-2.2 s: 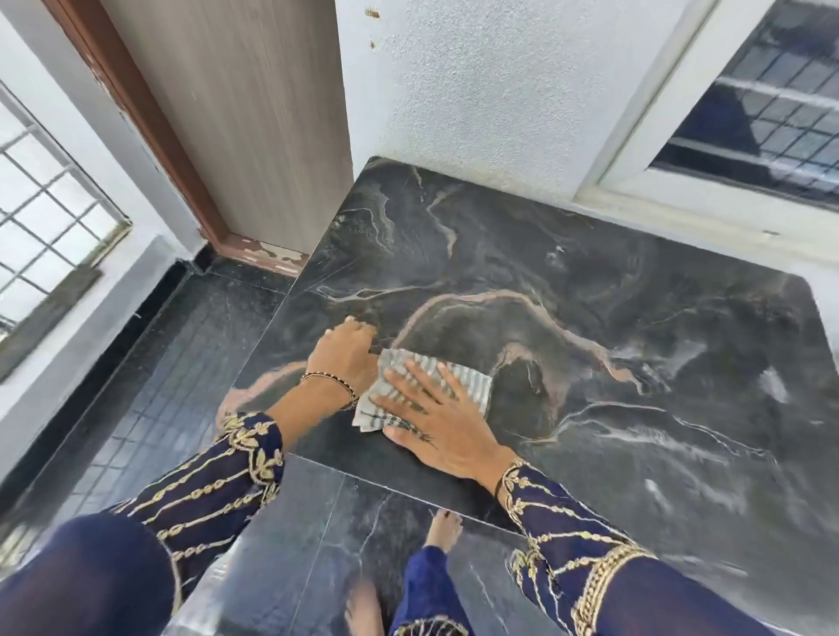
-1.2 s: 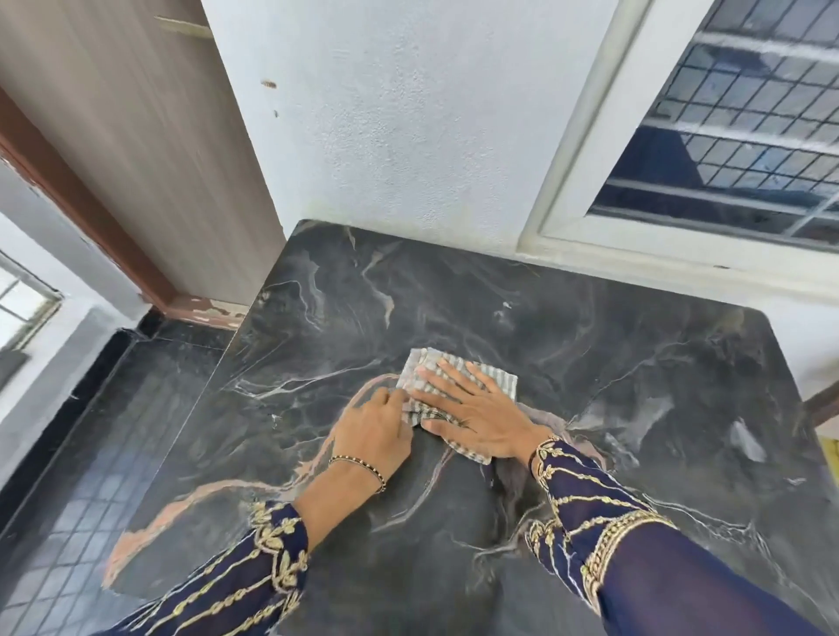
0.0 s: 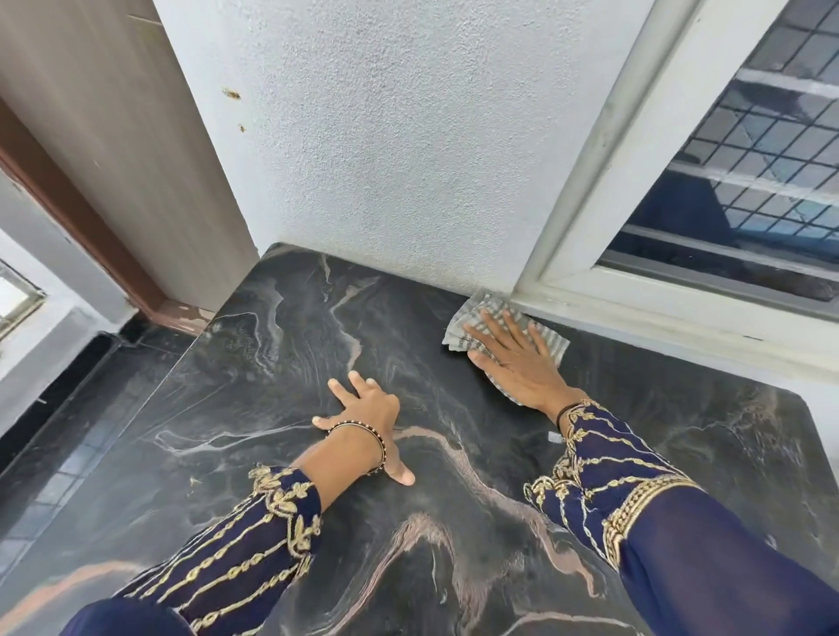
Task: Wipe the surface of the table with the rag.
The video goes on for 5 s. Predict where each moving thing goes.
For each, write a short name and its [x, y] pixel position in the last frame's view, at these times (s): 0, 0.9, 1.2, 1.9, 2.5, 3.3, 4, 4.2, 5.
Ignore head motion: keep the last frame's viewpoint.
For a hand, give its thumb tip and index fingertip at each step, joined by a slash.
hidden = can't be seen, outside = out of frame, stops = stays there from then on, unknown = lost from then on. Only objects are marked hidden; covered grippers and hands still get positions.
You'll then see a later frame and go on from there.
grey striped rag: [503, 338] outside outside [559, 455] [566, 343] [610, 451] outside outside [694, 542]
left hand: [408, 483]/[371, 386] outside outside [523, 533]/[483, 415] [499, 421]/[472, 395] [510, 535]/[498, 423] outside outside outside/[618, 525]
right hand: [473, 352]/[467, 324] outside outside [526, 477]/[512, 433] [539, 351]/[533, 320] [578, 480]/[568, 437] outside outside [679, 584]/[650, 527]

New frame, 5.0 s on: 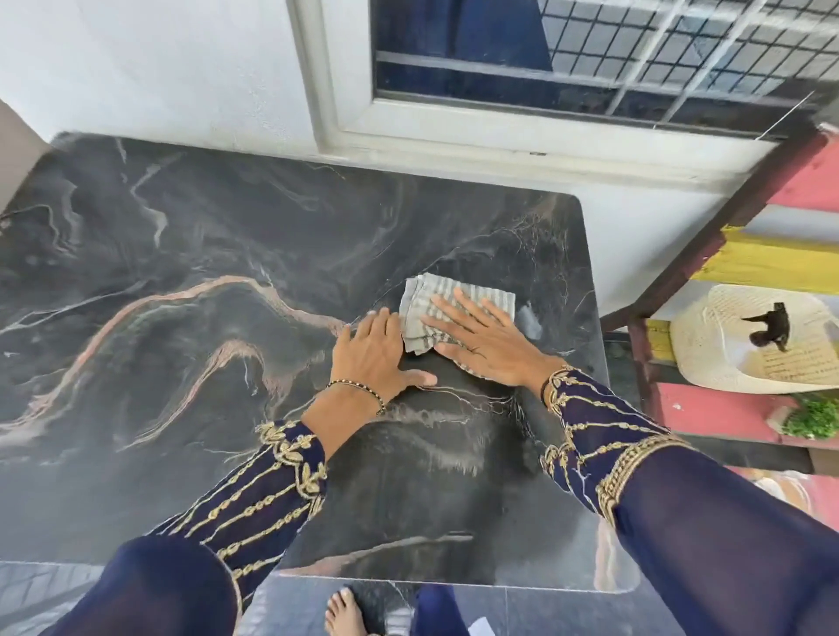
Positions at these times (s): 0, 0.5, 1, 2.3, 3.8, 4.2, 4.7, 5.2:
grey striped rag: [455, 313] [464, 207] [466, 189] [490, 431] [546, 265] [537, 204] [540, 189] [553, 271]
left hand: [437, 373]/[393, 312] [438, 346]/[386, 272] [446, 350]/[396, 276] [419, 442]/[425, 410] [534, 307]/[503, 243] [537, 323]/[498, 243] [538, 322]/[503, 250] [544, 318]/[515, 261]
right hand: [441, 345]/[426, 313] [446, 224]/[437, 198] [451, 203]/[443, 182] [477, 498]/[459, 455] [553, 289]/[538, 259] [539, 219]/[527, 195] [536, 206]/[529, 185] [557, 298]/[554, 266]

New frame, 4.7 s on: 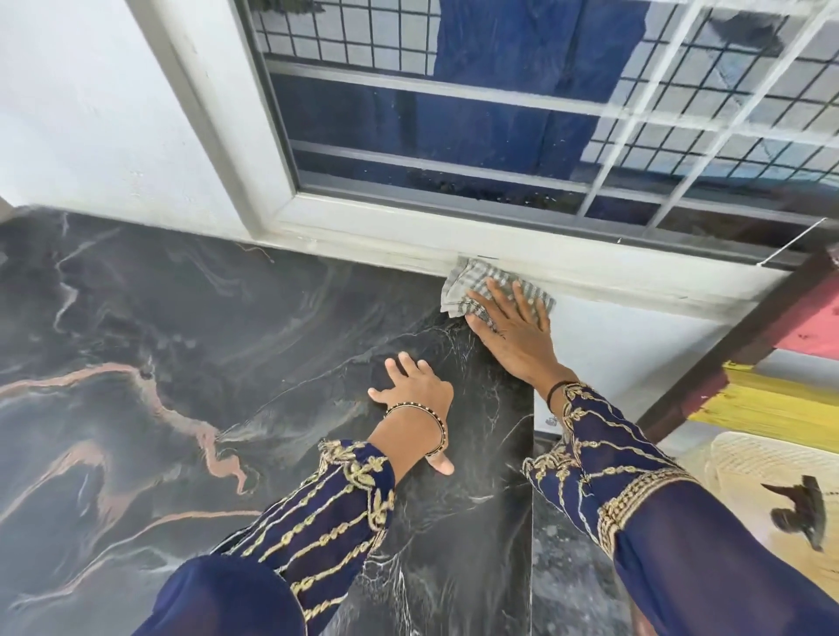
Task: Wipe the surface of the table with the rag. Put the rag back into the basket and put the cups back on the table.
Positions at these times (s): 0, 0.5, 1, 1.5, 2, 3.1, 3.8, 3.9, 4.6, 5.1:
grey striped rag: [496, 292] [493, 391] outside outside [751, 584] [803, 524] [804, 537] stops
left hand: [444, 467]/[424, 365] [449, 465]/[426, 385] outside outside outside [837, 631]/[835, 627] outside outside outside [416, 624]/[414, 596]
right hand: [471, 317]/[472, 290] [469, 440]/[476, 396] outside outside outside outside outside outside outside outside/[569, 606]

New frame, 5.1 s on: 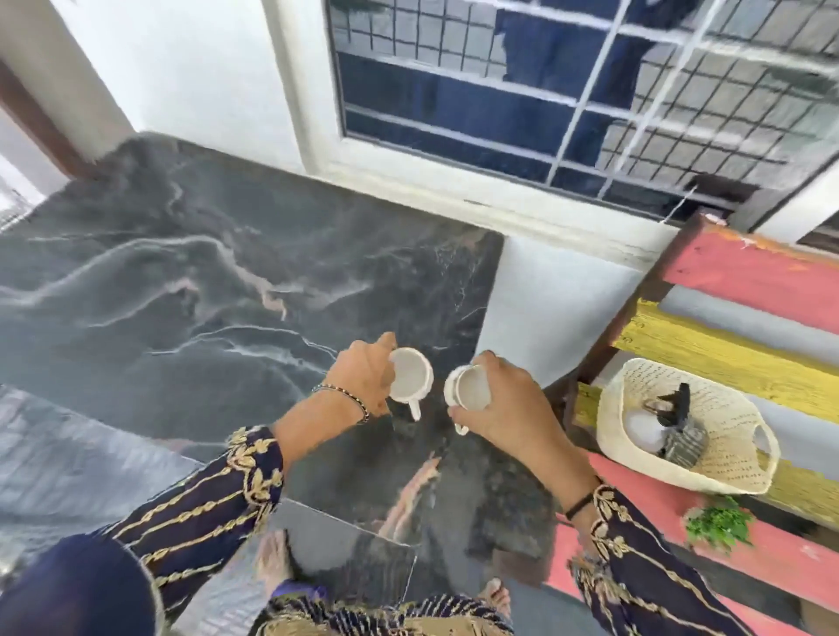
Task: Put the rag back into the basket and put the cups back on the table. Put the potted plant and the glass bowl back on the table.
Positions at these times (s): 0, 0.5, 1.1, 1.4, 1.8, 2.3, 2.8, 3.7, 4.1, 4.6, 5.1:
white cup: [408, 376] [137, 311] [103, 316] [108, 316] [112, 298] stops
white cup: [468, 389] [213, 340] [200, 352] [199, 352] [207, 354] stops
small green potted plant: [718, 523] [718, 523] [718, 523] [718, 523] [718, 523] [718, 523] [718, 523] [710, 512] [698, 517] [646, 494] [515, 311]
clear glass bowl: [668, 603] [668, 603] [668, 603] [668, 603] [668, 603] [668, 603] [668, 603] [679, 610] [676, 603] [607, 534] [471, 373]
left hand: [384, 364]/[385, 354] [115, 300]/[148, 283] [86, 297]/[105, 296] [93, 295]/[112, 296] [131, 282]/[133, 285] [407, 372]/[401, 367] [647, 519]/[630, 514] [676, 578]/[667, 558] [668, 566]/[663, 557] [601, 502]/[598, 491] [445, 346]/[444, 341]
right hand: [449, 408]/[471, 364] [186, 360]/[220, 328] [169, 370]/[210, 331] [166, 362]/[210, 325] [179, 348]/[234, 327] [426, 407]/[449, 402] [672, 512]/[675, 516] [700, 510]/[740, 508] [693, 523]/[720, 505] [641, 503]/[664, 481] [494, 321]/[521, 293]

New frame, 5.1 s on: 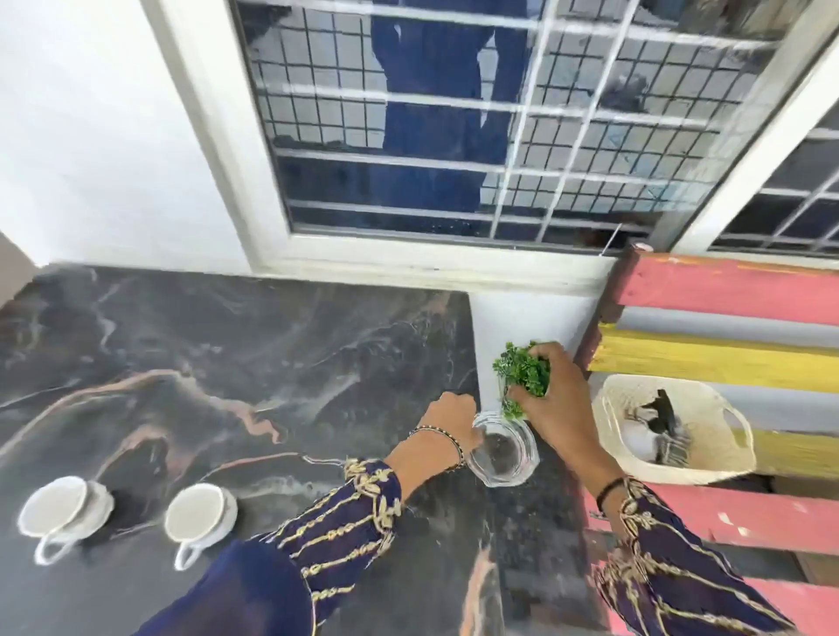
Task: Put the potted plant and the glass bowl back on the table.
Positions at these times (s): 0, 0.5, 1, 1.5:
small green potted plant: [520, 374] [432, 316] [431, 306] [397, 291]
clear glass bowl: [501, 449] [393, 363] [396, 331] [396, 331]
left hand: [469, 429]/[463, 423] [370, 360]/[365, 362] [381, 332]/[374, 336] [364, 322]/[362, 327]
right hand: [510, 392]/[527, 359] [420, 327]/[434, 300] [421, 311]/[433, 286] [386, 296]/[398, 271]

